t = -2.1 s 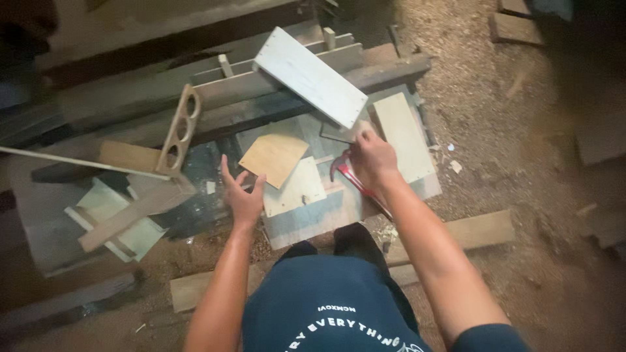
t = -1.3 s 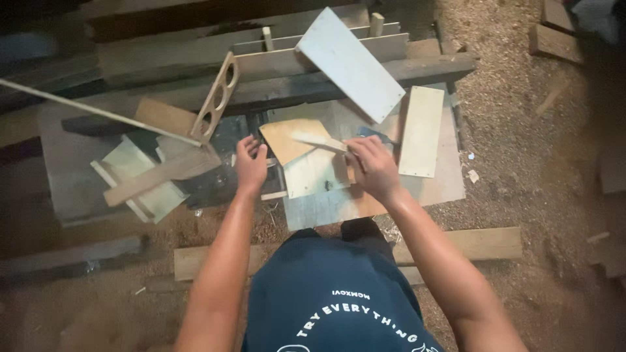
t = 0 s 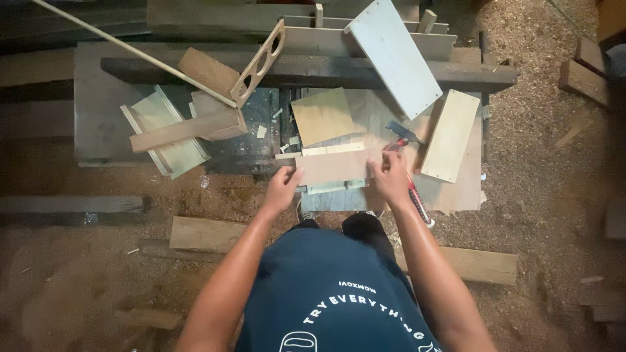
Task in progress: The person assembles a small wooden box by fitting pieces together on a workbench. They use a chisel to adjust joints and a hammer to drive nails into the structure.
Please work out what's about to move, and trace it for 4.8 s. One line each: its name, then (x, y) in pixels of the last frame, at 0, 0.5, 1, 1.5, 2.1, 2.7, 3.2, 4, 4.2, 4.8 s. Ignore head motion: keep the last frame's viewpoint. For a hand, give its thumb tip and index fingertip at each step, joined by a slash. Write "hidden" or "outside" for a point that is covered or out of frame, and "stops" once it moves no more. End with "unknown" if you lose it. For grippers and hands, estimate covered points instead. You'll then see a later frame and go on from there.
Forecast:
brown rectangular board: (337, 166) (337, 166) (342, 156) (344, 161) (407, 167) (375, 179) (346, 182) (337, 183) (335, 182) (331, 181)
small wooden box frame with protruding rails: (333, 168) (333, 168) (333, 168) (333, 168) (308, 175) (280, 170) (299, 176) (329, 179) stops
left hand: (300, 172)/(297, 172) (302, 171)/(303, 171) (311, 165)/(302, 157) (311, 170)/(289, 152) (283, 184)/(277, 180) (253, 177)/(250, 179) (274, 180)/(270, 185) (297, 172)/(293, 176) (296, 177)/(292, 173) (298, 172)/(294, 171)
right hand: (369, 161)/(382, 153) (367, 166)/(379, 157) (376, 163)/(384, 151) (381, 166)/(386, 156) (439, 184)/(444, 174) (411, 181)/(412, 176) (379, 185)/(379, 182) (376, 187)/(374, 182) (374, 187)/(372, 184) (365, 188)/(369, 183)

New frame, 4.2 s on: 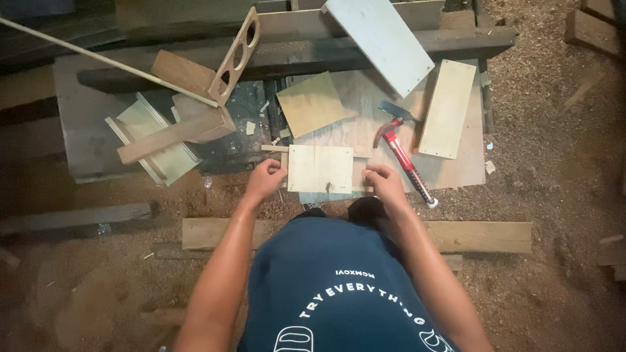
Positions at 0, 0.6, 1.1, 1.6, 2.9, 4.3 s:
small wooden box frame with protruding rails: (320, 169) (321, 170) (324, 173) (327, 155) (325, 178) (327, 174)
left hand: (286, 170)/(282, 166) (288, 165)/(284, 163) (291, 168)/(285, 163) (296, 173)/(288, 154) (292, 183)/(286, 179) (297, 188)/(288, 185)
right hand: (367, 173)/(366, 170) (357, 175)/(362, 169) (353, 179)/(360, 171) (365, 166)/(375, 152) (368, 202)/(363, 182) (359, 188)/(372, 178)

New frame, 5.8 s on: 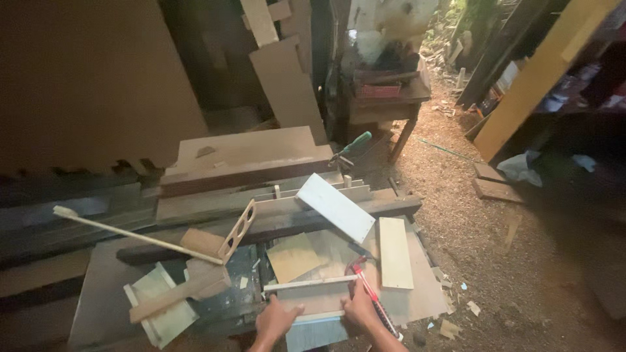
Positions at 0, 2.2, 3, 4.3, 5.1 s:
brown rectangular board: (313, 299) (326, 292) (310, 293) (316, 293) (317, 291)
small wooden box frame with protruding rails: (312, 293) (324, 284) (309, 287) (314, 288) (315, 287)
left hand: (302, 308)/(270, 298) (311, 271)/(286, 268) (297, 302)/(271, 301) (304, 303)/(280, 300) (302, 302)/(283, 303)
right hand: (343, 299)/(354, 283) (340, 295)/(353, 268) (340, 294)/(347, 281) (346, 292)/(355, 278) (349, 290)/(353, 285)

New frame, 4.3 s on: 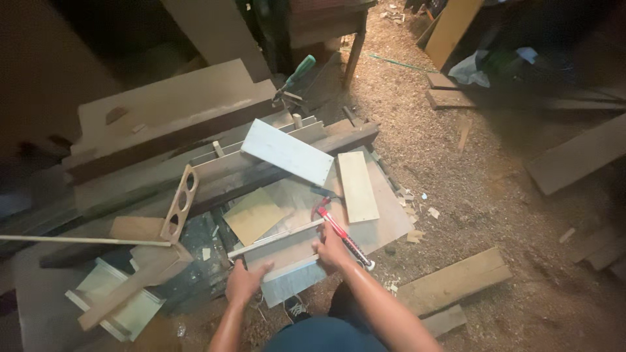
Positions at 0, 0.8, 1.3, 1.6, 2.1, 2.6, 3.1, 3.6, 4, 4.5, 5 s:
brown rectangular board: (284, 251) (285, 251) (278, 260) (279, 259) (278, 257) (278, 206) (271, 207) stops
small wooden box frame with protruding rails: (281, 246) (281, 246) (276, 258) (277, 257) (277, 267) (279, 267) (283, 277) (260, 259) stops
long cream wooden box: (358, 187) (358, 187) (358, 187) (358, 187) (358, 187) (358, 187) (358, 187) (358, 187) (358, 187) (358, 187) (340, 186)
large plywood sheet: (321, 223) (321, 223) (321, 223) (321, 223) (321, 223) (321, 223) (321, 223) (318, 218) (321, 220) (310, 226) (303, 222)
left hand: (272, 265)/(247, 265) (269, 265)/(252, 268) (241, 281)/(232, 284) (244, 286)/(239, 285) (238, 271)/(237, 276) (276, 291)/(273, 282) (294, 288)/(273, 266) (239, 266)/(225, 264) (261, 296)/(259, 304) (256, 308)/(250, 310) (244, 301)/(227, 298)
right hand: (314, 243)/(321, 226) (316, 242)/(321, 234) (329, 252)/(327, 244) (322, 254)/(315, 241) (312, 252)/(307, 243) (314, 205)/(312, 203) (331, 226)/(329, 216) (393, 220)/(397, 208) (390, 219)/(397, 203) (384, 227)/(391, 207) (329, 220)/(352, 189)

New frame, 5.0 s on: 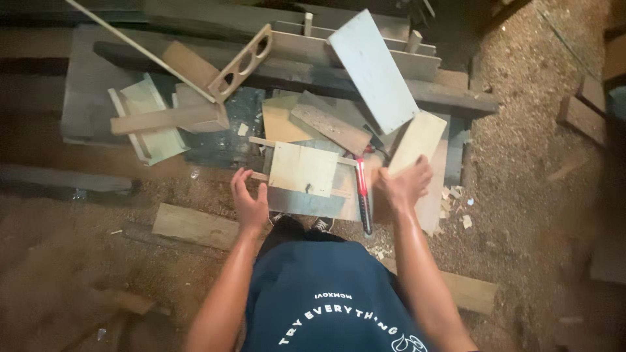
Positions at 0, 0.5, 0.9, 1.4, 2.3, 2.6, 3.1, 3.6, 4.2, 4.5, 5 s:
square tan plywood piece: (284, 120) (284, 120) (284, 120) (284, 120) (284, 120) (284, 120) (284, 120) (284, 120) (284, 120) (284, 120) (313, 116)
brown rectangular board: (331, 128) (331, 128) (331, 128) (331, 128) (331, 128) (331, 128) (321, 102) (117, 95) (107, 74) stops
long cream wooden box: (417, 147) (307, 137) (181, 125) (135, 100) (142, 125) stops
long white wooden box: (373, 71) (373, 71) (373, 71) (382, 53) (123, 86) (137, 92) (148, 101) (157, 122) stops
left hand: (263, 185)/(251, 172) (277, 181)/(275, 162) (157, 127)/(167, 123) (114, 97)/(116, 97) (102, 121)/(96, 116) (138, 107)/(113, 99) (135, 107)/(110, 92) (132, 158)/(133, 159) (181, 138)/(180, 132) (276, 120)/(265, 102) (293, 108)/(277, 98)
right hand: (381, 170)/(425, 157) (304, 188)/(321, 152) (270, 147)/(276, 119) (369, 108)/(416, 70) (152, 127)/(160, 82) (154, 128)/(159, 94) (323, 132)/(353, 100) (178, 131)/(167, 80) (277, 130)/(283, 113) (336, 131)/(348, 123) (328, 122)/(339, 115)

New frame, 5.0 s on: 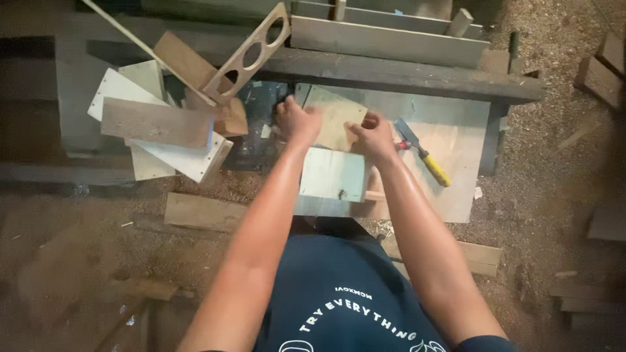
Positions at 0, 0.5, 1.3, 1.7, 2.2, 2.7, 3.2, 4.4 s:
square tan plywood piece: (333, 117) (301, 130) (148, 122) (139, 130) stops
small wooden box frame with protruding rails: (333, 175) (333, 175) (333, 175) (334, 189) (343, 186) (338, 173) (342, 163) (348, 151)
red claw hammer: (402, 147) (402, 147) (402, 147) (396, 175) (442, 146) (441, 157) stops
left hand: (311, 111)/(291, 99) (272, 132)/(253, 109) (134, 146)/(94, 141) (319, 197)/(294, 168) (328, 194)/(308, 166) (323, 170)/(301, 169) (350, 147)/(333, 126) (350, 154)/(339, 133)
right hand: (351, 125)/(360, 115) (364, 137)/(374, 112) (400, 180)/(405, 174) (393, 183)/(404, 177) (445, 154)/(452, 150) (439, 179)/(447, 166) (396, 183)/(400, 168) (398, 139)/(400, 132)

